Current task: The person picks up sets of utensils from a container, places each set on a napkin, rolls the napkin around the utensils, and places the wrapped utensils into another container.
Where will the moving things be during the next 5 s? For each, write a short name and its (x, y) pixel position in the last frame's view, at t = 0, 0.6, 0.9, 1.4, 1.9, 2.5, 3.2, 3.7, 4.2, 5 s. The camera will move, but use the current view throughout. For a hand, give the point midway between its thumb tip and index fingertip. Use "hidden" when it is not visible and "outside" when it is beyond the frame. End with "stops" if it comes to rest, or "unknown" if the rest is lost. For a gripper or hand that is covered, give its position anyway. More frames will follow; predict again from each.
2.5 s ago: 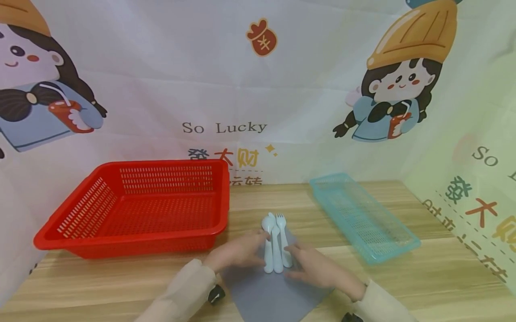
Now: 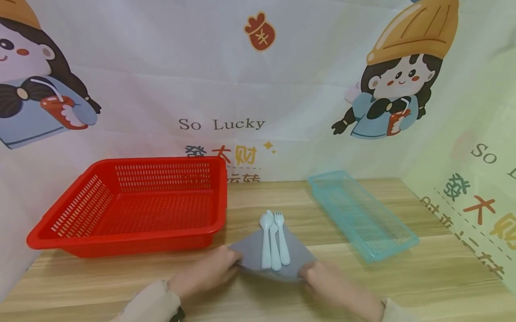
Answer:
gray napkin: (272, 259) (273, 252) (273, 252) (273, 250) (273, 250) (272, 247) stops
left hand: (235, 259) (237, 244) (254, 257) (265, 269) (268, 271) (271, 271) (272, 272) unknown
right hand: (295, 273) (297, 250) (294, 248) (293, 247) (292, 249) (274, 259) (282, 278) (307, 274) (323, 270) (271, 259)

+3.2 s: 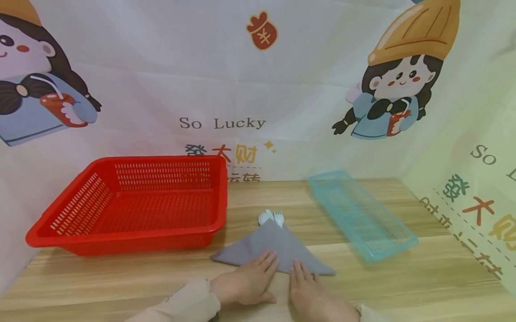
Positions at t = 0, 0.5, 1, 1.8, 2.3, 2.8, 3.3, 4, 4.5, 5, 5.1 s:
right hand: (282, 277) (307, 274) (323, 269) (271, 258) (268, 260) (269, 260) (269, 260) (285, 266) (287, 269) (292, 269) (292, 265)

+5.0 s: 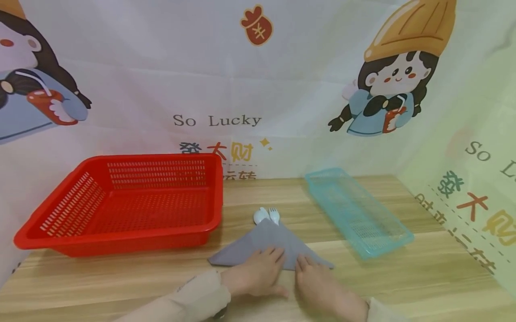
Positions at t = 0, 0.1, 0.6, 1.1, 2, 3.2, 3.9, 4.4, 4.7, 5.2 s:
right hand: (289, 267) (288, 263) (287, 253) (288, 247) (296, 244) (299, 250) (289, 235) (289, 235) (294, 240) (282, 253)

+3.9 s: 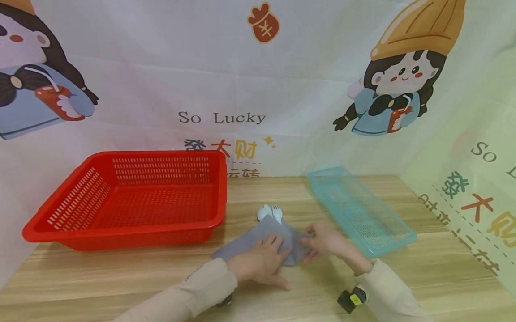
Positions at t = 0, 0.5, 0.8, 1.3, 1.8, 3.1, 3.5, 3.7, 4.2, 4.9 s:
left hand: (283, 259) (281, 262) (281, 262) (281, 262) (279, 261) (270, 253) stops
right hand: (293, 233) (292, 234) (297, 238) (285, 250) (286, 247) (284, 258) (287, 249) (284, 251) (280, 251) (281, 247)

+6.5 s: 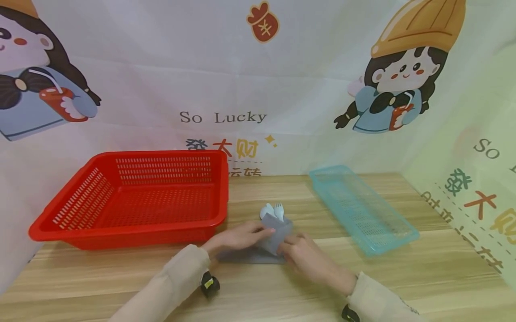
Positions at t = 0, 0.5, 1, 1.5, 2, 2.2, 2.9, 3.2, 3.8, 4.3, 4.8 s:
left hand: (264, 231) (270, 229) (266, 235) (251, 232) (251, 229) (255, 224) (269, 249) (270, 250) (271, 246) (271, 245) (273, 251)
right hand: (275, 248) (279, 244) (292, 243) (313, 236) (286, 227) (285, 227) (283, 223) (285, 220) (278, 216) (278, 218) (282, 219)

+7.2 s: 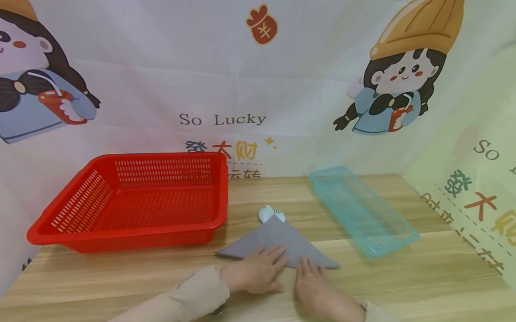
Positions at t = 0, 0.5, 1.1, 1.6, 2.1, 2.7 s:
gray napkin: (276, 241) (275, 241) (274, 240) (275, 239) (272, 238) (266, 237)
right hand: (290, 269) (296, 252) (296, 247) (297, 247) (290, 231) (276, 231)

